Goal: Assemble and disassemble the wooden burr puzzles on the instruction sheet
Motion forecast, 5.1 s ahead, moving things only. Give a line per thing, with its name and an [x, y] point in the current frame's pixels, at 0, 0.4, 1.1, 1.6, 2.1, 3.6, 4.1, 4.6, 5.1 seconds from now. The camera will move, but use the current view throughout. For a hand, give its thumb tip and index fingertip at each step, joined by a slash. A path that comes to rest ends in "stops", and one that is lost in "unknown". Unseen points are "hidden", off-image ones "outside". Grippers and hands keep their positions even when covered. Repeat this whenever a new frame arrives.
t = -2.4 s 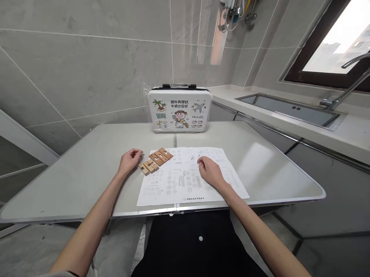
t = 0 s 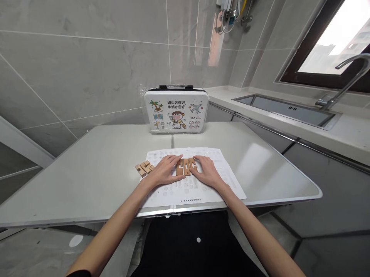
dark notched wooden puzzle slat: [180, 167] [180, 169] [177, 164] [178, 157] [188, 159] [188, 163] [192, 166] [192, 166] [192, 161]
dark slotted wooden puzzle slat: [187, 166] [186, 167] [187, 168] [189, 167] [195, 155] [189, 163] [186, 167] [186, 167] [184, 164]
left hand: [185, 178]/[185, 156] [188, 179]/[187, 155] [180, 170]/[174, 168] [179, 161]/[174, 166] [183, 158]/[183, 167] [182, 161]/[177, 169] [186, 165]/[181, 172] [186, 165]/[180, 172] [183, 161]/[179, 169]
right hand: [191, 168]/[193, 158] [193, 167]/[193, 159] [187, 176]/[185, 160] [187, 174]/[189, 159] [195, 163]/[197, 150] [189, 176]/[189, 155] [186, 180]/[185, 159] [187, 181]/[185, 159] [186, 178]/[188, 154]

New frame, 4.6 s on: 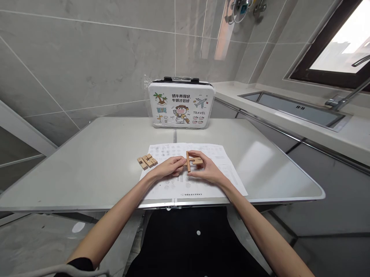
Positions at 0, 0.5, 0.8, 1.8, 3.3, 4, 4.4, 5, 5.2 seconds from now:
dark notched wooden puzzle slat: [194, 161] [194, 156] [184, 144] [181, 143] [177, 146] [179, 149] stops
dark slotted wooden puzzle slat: [188, 162] [186, 158] [181, 149] [180, 150] [177, 152] [180, 155] [182, 156] [182, 154] [182, 152]
dark notched wooden puzzle slat: [199, 165] [199, 165] [198, 159] [199, 149] [189, 149] [185, 153] [184, 159] [181, 157] [181, 156]
left hand: [188, 159]/[182, 166] [186, 156]/[181, 164] [183, 151]/[183, 155] [184, 155]/[184, 153] [185, 156]/[180, 154] [188, 160]/[189, 158] [188, 161]/[186, 158] [187, 162]/[183, 152] [187, 161]/[182, 151]
right hand: [188, 175]/[187, 153] [188, 172]/[191, 149] [194, 162]/[198, 157] [204, 149]/[201, 153] [190, 157]/[191, 156] [185, 159]/[187, 159] [183, 160]/[185, 161] [180, 159]/[183, 158] [179, 157]/[183, 156]

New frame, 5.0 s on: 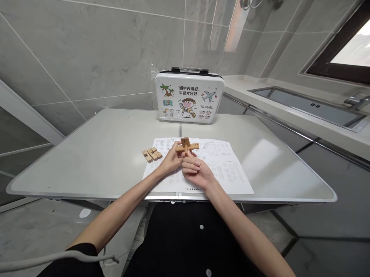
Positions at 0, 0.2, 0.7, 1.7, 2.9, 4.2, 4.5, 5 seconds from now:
dark notched wooden puzzle slat: [185, 142] [186, 141] [219, 134] [222, 139] stops
dark slotted wooden puzzle slat: [187, 147] [187, 146] [222, 139] [225, 141] stops
dark notched wooden puzzle slat: [186, 151] [187, 149] [221, 141] stops
light notched wooden puzzle block: [147, 156] [147, 156] [147, 156] [147, 156] [161, 153] [179, 149] stops
light notched wooden puzzle block: [153, 155] [153, 155] [153, 155] [153, 155] [167, 152] [192, 160] stops
light notched wooden puzzle block: [157, 153] [157, 153] [157, 153] [157, 153] [169, 151] [194, 158] [194, 157] [191, 150]
left hand: [192, 156]/[188, 146] [192, 155]/[187, 145] [193, 152]/[187, 147] [191, 152]/[190, 151] [173, 160]/[167, 143] [186, 159]/[182, 143] stops
right hand: [185, 152]/[188, 151] [185, 150]/[189, 150] [217, 140]/[221, 137] [207, 142]/[211, 144] [194, 150]/[196, 152] [196, 152]/[197, 153] [190, 165]/[195, 160] [193, 158]/[193, 153]

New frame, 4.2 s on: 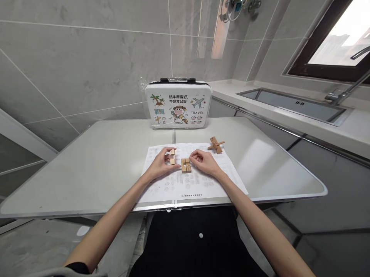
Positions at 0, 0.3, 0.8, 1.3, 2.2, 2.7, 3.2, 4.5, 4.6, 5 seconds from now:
light notched wooden puzzle block: [172, 157] [173, 157] [172, 157] [175, 159] [180, 161] [180, 154] [181, 157] [181, 164] [181, 164] [177, 157]
light notched wooden puzzle block: [188, 165] [188, 164] [185, 157] [185, 156] [185, 159] [190, 164] [194, 152] [186, 160] [186, 161] [178, 153]
left hand: [181, 166]/[176, 151] [182, 168]/[177, 152] [182, 165]/[176, 151] [184, 169]/[182, 151] [190, 173]/[186, 153] [179, 155]/[185, 152] [178, 152]/[180, 157] [194, 177]/[187, 158] [192, 175]/[187, 160] [187, 164]/[179, 155]
right hand: [190, 159]/[191, 160] [185, 172]/[190, 166] [187, 165]/[187, 159] [189, 159]/[189, 156] [187, 162]/[187, 157] [188, 164]/[185, 160] [200, 147]/[195, 153] [188, 158]/[193, 161] [187, 158]/[193, 162] [190, 153]/[192, 157]

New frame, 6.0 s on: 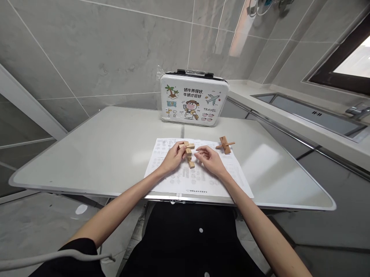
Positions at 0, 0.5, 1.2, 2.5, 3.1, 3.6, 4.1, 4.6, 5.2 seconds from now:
light notched wooden puzzle block: [189, 146] [184, 143] [189, 149] [192, 153] [191, 154] [192, 154] [211, 142] stops
light notched wooden puzzle block: [191, 162] [192, 153] [196, 150] [195, 159] [195, 158] [194, 150] [208, 143] stops
light notched wooden puzzle block: [188, 152] [186, 148] [191, 154] [195, 154] [195, 153] [196, 155] [213, 142] stops
left hand: [187, 145]/[189, 145] [184, 143]/[185, 142] [188, 149]/[191, 146] [195, 159]/[196, 146] [199, 164]/[196, 147] [194, 163]/[198, 143] [192, 157]/[190, 149] [192, 159]/[193, 154] [188, 163]/[192, 163]
right hand: [195, 155]/[196, 153] [193, 158]/[194, 157] [195, 156]/[198, 154] [200, 151]/[198, 151] [199, 151]/[193, 153] [199, 152]/[195, 160] [209, 144]/[210, 147] [211, 143]/[211, 147] [196, 153]/[198, 157]

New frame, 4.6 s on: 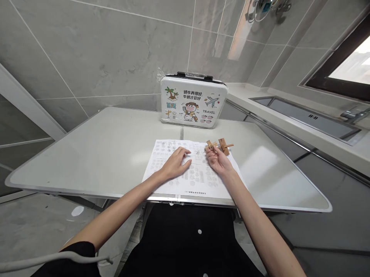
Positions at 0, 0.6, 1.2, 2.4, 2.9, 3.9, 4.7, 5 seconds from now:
dark notched wooden puzzle slat: [223, 145] [223, 145] [223, 145] [223, 145] [223, 145] [223, 143] [224, 134] [199, 139]
dark slotted wooden puzzle slat: [227, 146] [227, 146] [227, 146] [227, 146] [227, 146] [226, 145] [222, 137] [200, 144]
dark notched wooden puzzle slat: [224, 148] [224, 148] [224, 148] [224, 148] [224, 148] [223, 147] [218, 139] [197, 147]
left hand: [191, 161]/[192, 156] [188, 164]/[192, 164] [186, 166]/[190, 167] [185, 166]/[189, 166] [185, 165]/[189, 166] [186, 165]/[190, 167] [186, 161]/[189, 161] [191, 156]/[184, 143]
right hand: [210, 145]/[211, 148] [195, 155]/[198, 158] [194, 158]/[195, 162] [193, 157]/[194, 162] [193, 157]/[194, 161] [214, 141]/[209, 151] [215, 141]/[210, 149] [197, 151]/[196, 160]

